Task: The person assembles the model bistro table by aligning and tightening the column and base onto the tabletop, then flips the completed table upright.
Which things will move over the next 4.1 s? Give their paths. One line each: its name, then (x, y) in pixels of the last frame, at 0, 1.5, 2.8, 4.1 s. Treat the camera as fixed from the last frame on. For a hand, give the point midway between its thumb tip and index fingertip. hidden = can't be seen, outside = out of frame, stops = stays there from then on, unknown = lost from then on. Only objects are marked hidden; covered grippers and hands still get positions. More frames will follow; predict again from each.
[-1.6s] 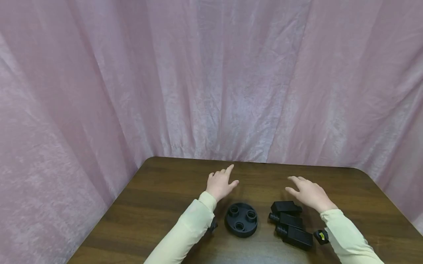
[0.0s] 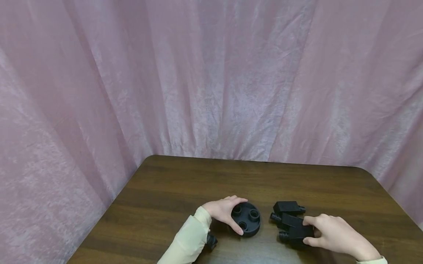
black square threaded leg: (298, 234) (260, 203) (259, 206) (256, 209)
right hand: (300, 235) (255, 196) (255, 194) (254, 207)

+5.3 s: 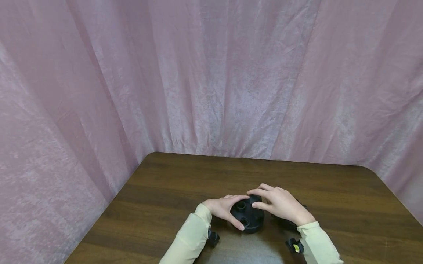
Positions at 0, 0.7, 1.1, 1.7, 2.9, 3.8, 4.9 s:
right hand: (247, 198) (260, 193) (266, 198) (268, 203) (257, 199) (273, 206) unknown

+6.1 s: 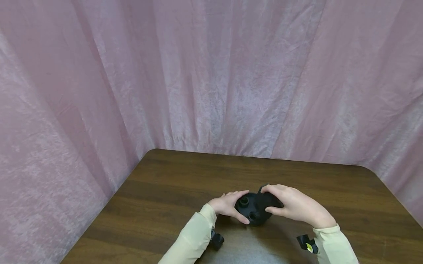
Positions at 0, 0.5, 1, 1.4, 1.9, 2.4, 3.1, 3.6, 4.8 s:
black square threaded leg: (266, 204) (262, 203) (259, 204) (257, 207) (255, 208) (255, 208) (255, 206) (258, 208) (257, 213)
right hand: (262, 201) (256, 198) (251, 200) (251, 204) (249, 203) (251, 205) (254, 199) (256, 201) (256, 209)

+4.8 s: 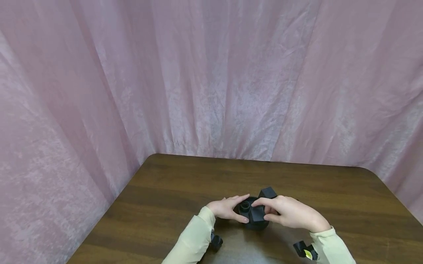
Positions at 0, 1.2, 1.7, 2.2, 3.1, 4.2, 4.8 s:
right hand: (256, 211) (245, 211) (249, 202) (257, 203) (262, 209) (250, 210) (248, 215)

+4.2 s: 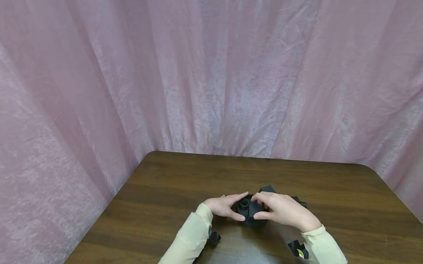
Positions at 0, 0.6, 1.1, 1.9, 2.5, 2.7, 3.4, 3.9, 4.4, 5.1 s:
round black base with three sockets: hidden (250, 211) (252, 211) (253, 208) (255, 205) stops
black square threaded leg: hidden (266, 192) (265, 192) (261, 188) (250, 186) (250, 186) (249, 186) (248, 185) (243, 185) (243, 185)
black square threaded leg: (255, 211) (255, 213) (256, 213) (262, 209) (268, 202) (268, 199) (269, 198) (268, 196) (264, 189) (265, 185)
black square threaded leg: (295, 200) (295, 200) (295, 200) (295, 200) (295, 200) (295, 200) (287, 203) (287, 200) (284, 200) (257, 196)
right hand: (249, 209) (247, 213) (248, 214) (255, 208) (267, 199) (268, 194) (279, 204) (280, 199) (274, 196) (253, 194)

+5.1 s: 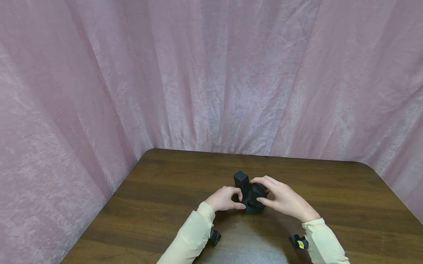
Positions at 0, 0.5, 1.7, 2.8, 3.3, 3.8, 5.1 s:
black square threaded leg: (258, 194) (255, 194) (249, 198) (254, 198) (256, 199) stops
right hand: (252, 191) (250, 192) (247, 192) (248, 191) (251, 189) (255, 190) (259, 196)

